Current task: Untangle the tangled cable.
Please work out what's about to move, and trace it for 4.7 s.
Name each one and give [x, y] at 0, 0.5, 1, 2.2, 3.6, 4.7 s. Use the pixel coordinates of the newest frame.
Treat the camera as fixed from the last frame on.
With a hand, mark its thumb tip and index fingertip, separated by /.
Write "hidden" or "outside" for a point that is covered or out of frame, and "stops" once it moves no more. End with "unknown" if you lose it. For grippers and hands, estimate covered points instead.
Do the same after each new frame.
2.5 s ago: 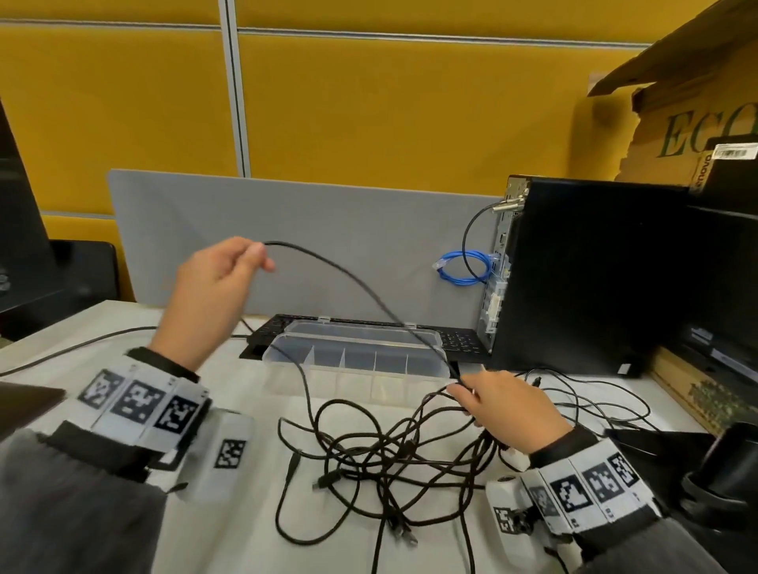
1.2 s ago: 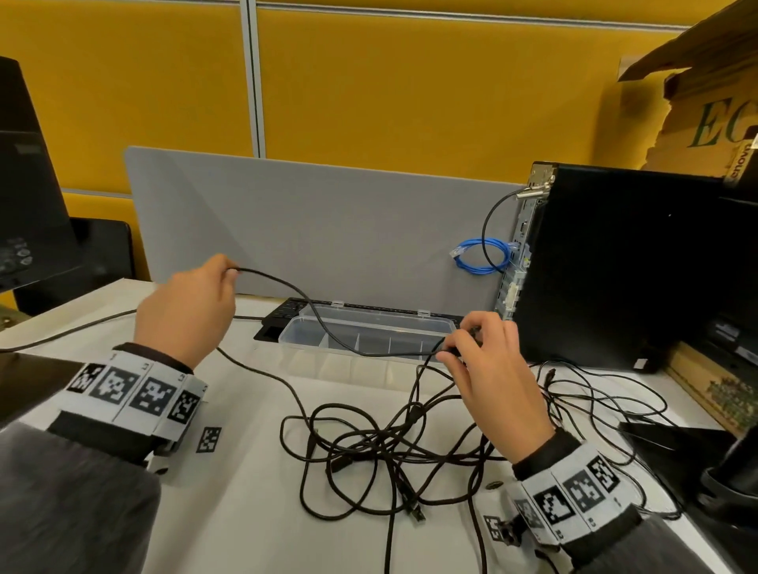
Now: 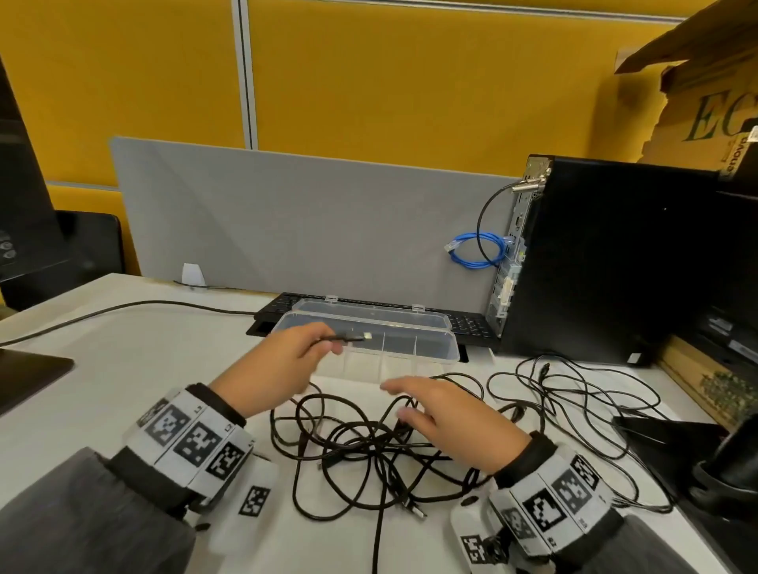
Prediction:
thick black braided USB cable: [370, 456] [382, 442] [390, 421] [370, 416] [375, 410] [308, 432]
thin black cable: [338, 391] [406, 419] [477, 376] [512, 331] [460, 323] [507, 418]
left hand: [333, 337]/[343, 349] [417, 397]/[409, 383] [368, 352]/[376, 362] [333, 341]/[339, 348] [340, 344]/[352, 340] [297, 364]/[283, 325]
right hand: [391, 402]/[372, 379] [395, 387]/[397, 393] [514, 315]/[518, 289] [589, 287]/[569, 288] [400, 324]/[420, 323] [471, 401]/[432, 352]

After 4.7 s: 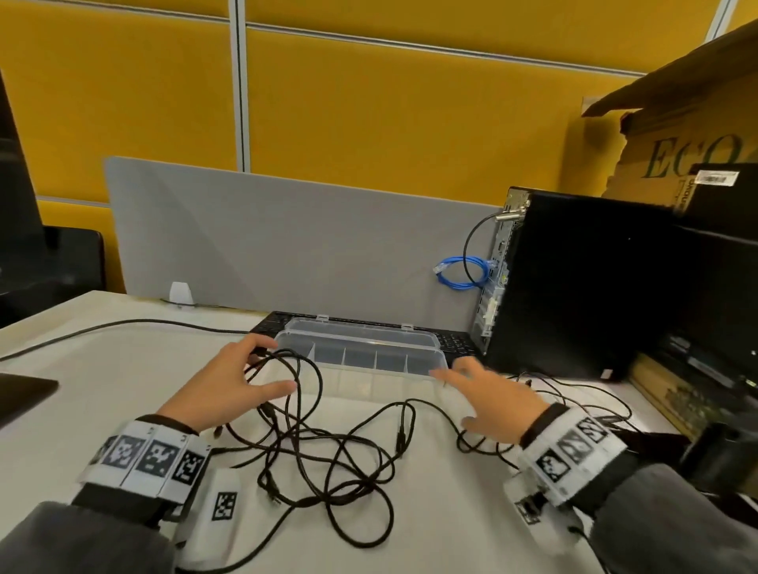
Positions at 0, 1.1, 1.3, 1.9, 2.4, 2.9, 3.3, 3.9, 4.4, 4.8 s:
thick black braided USB cable: [310, 450] [322, 446] [317, 441] [318, 444] [324, 442] [328, 439] [339, 420] [318, 444] stops
thin black cable: [497, 432] [523, 408] [484, 416] [458, 369] [432, 410] [392, 326] [478, 300] [429, 386] [498, 403] [518, 407]
left hand: [298, 383]/[282, 345] [276, 338]/[285, 349] [252, 331]/[263, 338] [257, 348]/[260, 331] [288, 343]/[297, 331] [289, 359]/[295, 351] [262, 337]/[271, 345] [299, 387]/[317, 343] [215, 385]/[262, 358] [219, 383]/[260, 361]
right hand: [462, 417]/[425, 369] [382, 442]/[379, 424] [385, 438]/[413, 465] [518, 318]/[508, 341] [347, 346]/[338, 322] [398, 266]/[391, 286] [604, 208]/[587, 218] [327, 340]/[325, 368] [500, 301]/[480, 277] [393, 448]/[385, 431]

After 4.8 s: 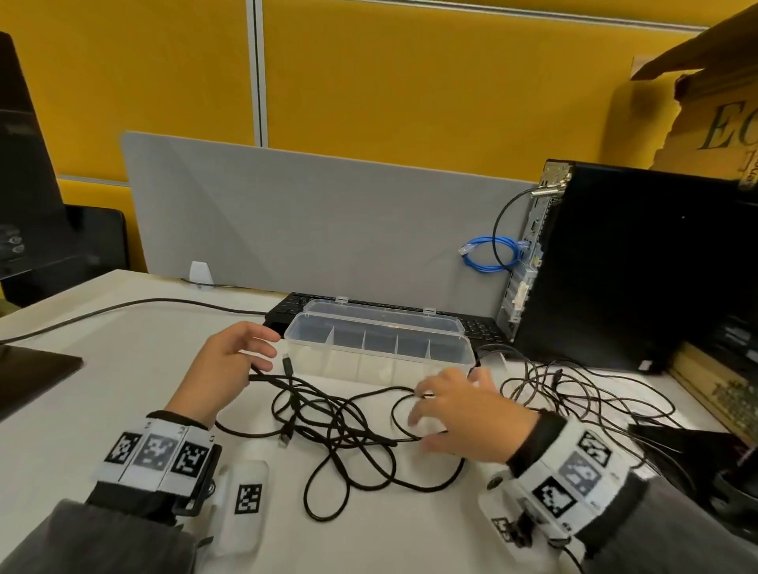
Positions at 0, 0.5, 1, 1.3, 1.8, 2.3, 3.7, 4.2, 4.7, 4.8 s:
thick black braided USB cable: [338, 432] [338, 432] [355, 415] [365, 414] [357, 406] [359, 408] [358, 400] [341, 378] [336, 369] [334, 368]
thin black cable: [568, 396] [568, 396] [535, 402] [482, 337] [539, 376] [563, 396] [557, 395] [539, 412] [553, 392] [550, 397]
left hand: [236, 365]/[277, 343] [287, 332]/[308, 322] [376, 414]/[370, 379] [355, 404]/[355, 401] [339, 393]/[342, 396] [338, 394]/[341, 395] [345, 379]/[344, 382] [317, 354]/[318, 356] [313, 346]/[312, 348] [316, 344]/[314, 346]
right hand: [415, 438]/[406, 419] [389, 450]/[386, 447] [368, 357]/[372, 371] [496, 255]/[482, 269] [589, 263]/[579, 268] [394, 408]/[391, 384] [406, 373]/[400, 378] [544, 374]/[526, 341] [517, 431]/[505, 417] [518, 399]/[506, 391]

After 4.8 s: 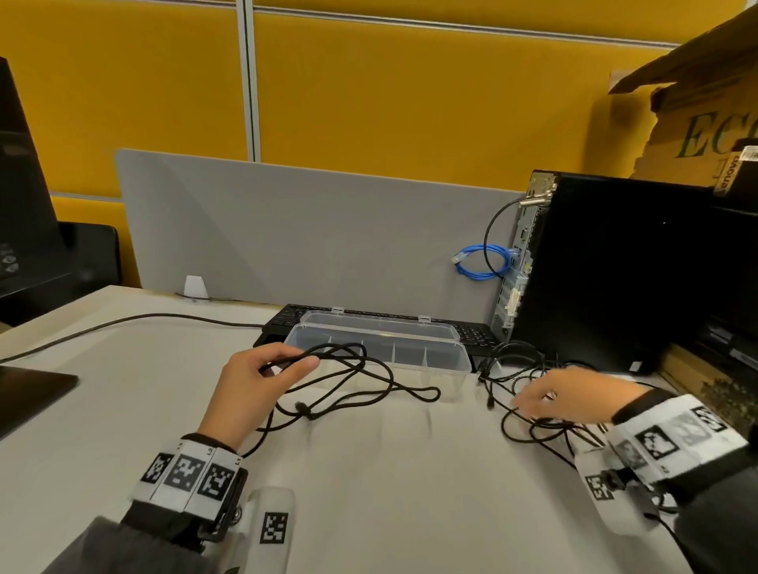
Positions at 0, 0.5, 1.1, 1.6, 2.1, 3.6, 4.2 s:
thick black braided USB cable: [334, 379] [344, 366] [339, 384] [362, 399] [383, 389] [364, 414] [359, 426]
left hand: [315, 356]/[313, 357] [303, 337]/[317, 344] [311, 359]/[322, 344] [341, 366]/[343, 342] [324, 369]/[338, 371] [243, 319]/[253, 326] [270, 328]/[282, 332]
right hand: [513, 403]/[501, 396] [442, 321]/[450, 351] [512, 308]/[522, 309] [386, 363]/[389, 373] [485, 300]/[479, 320] [609, 269]/[593, 274] [406, 384]/[393, 336]

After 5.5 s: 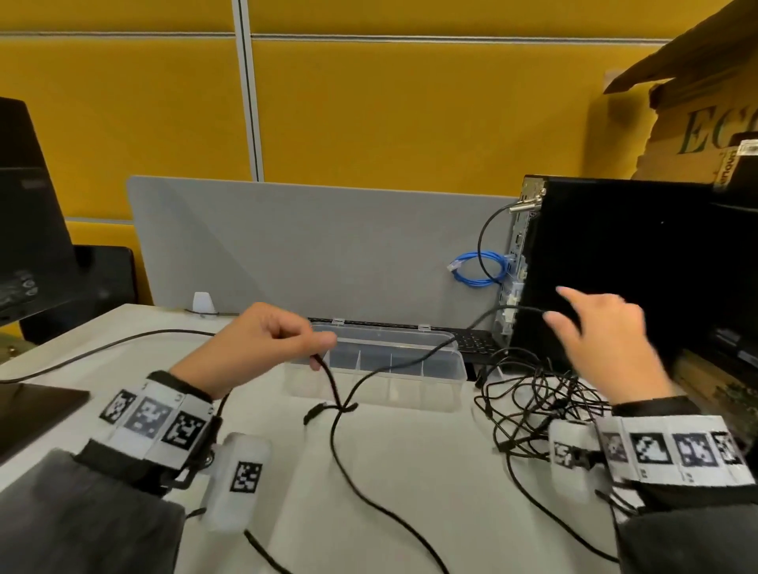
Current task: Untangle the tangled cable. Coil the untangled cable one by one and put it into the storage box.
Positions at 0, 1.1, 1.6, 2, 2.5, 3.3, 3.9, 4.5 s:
thick black braided USB cable: [355, 396] [380, 380] [407, 403] [393, 413] [359, 422] [419, 338] [388, 342] [378, 376]
left hand: [340, 340]/[320, 366] [336, 269]/[352, 286] [370, 328]/[382, 285] [361, 308]/[353, 330] [283, 272]/[266, 302] [298, 347]/[275, 359] [378, 304]/[415, 294] [387, 341]/[430, 389]
right hand: [544, 313]/[555, 287] [378, 359]/[360, 364] [446, 287]/[442, 291] [391, 377]/[376, 349] [376, 441]/[360, 464] [545, 292]/[547, 269] [378, 341]/[376, 332] [412, 327]/[401, 317]

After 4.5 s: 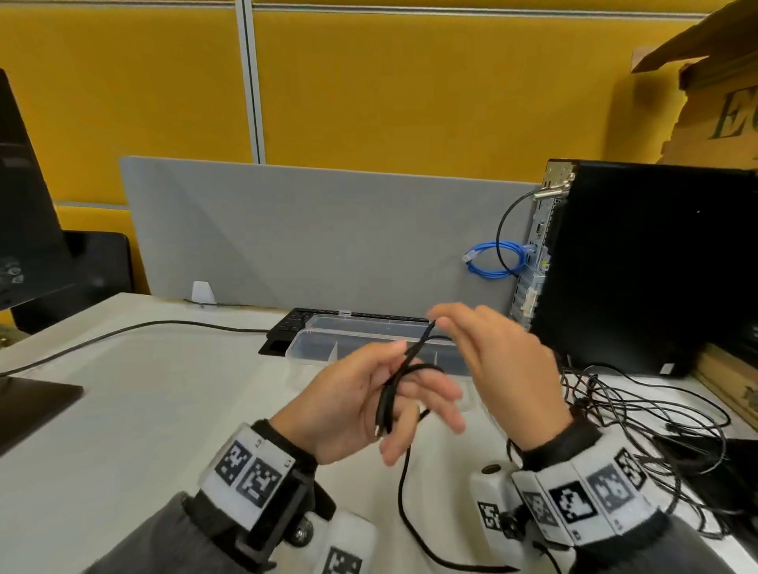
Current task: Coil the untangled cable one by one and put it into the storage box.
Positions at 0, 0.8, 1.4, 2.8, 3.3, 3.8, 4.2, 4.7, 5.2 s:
thick black braided USB cable: [400, 379] [364, 323] [386, 364] [324, 296] [327, 335] [358, 289] [333, 337] [324, 369] [358, 397]
left hand: [412, 340]/[462, 395] [263, 311]/[241, 328] [394, 370]/[411, 405] [247, 307]/[261, 334] [225, 303]/[246, 331] [239, 313]/[261, 344] [340, 334]/[357, 377] [332, 326]/[367, 315] [396, 382]/[404, 403]
right hand: [437, 324]/[422, 313] [599, 352]/[618, 377] [411, 348]/[397, 348] [511, 390]/[503, 370] [494, 415]/[495, 425] [589, 367]/[564, 335] [382, 352]/[383, 301] [351, 422]/[353, 428] [386, 352]/[392, 360]

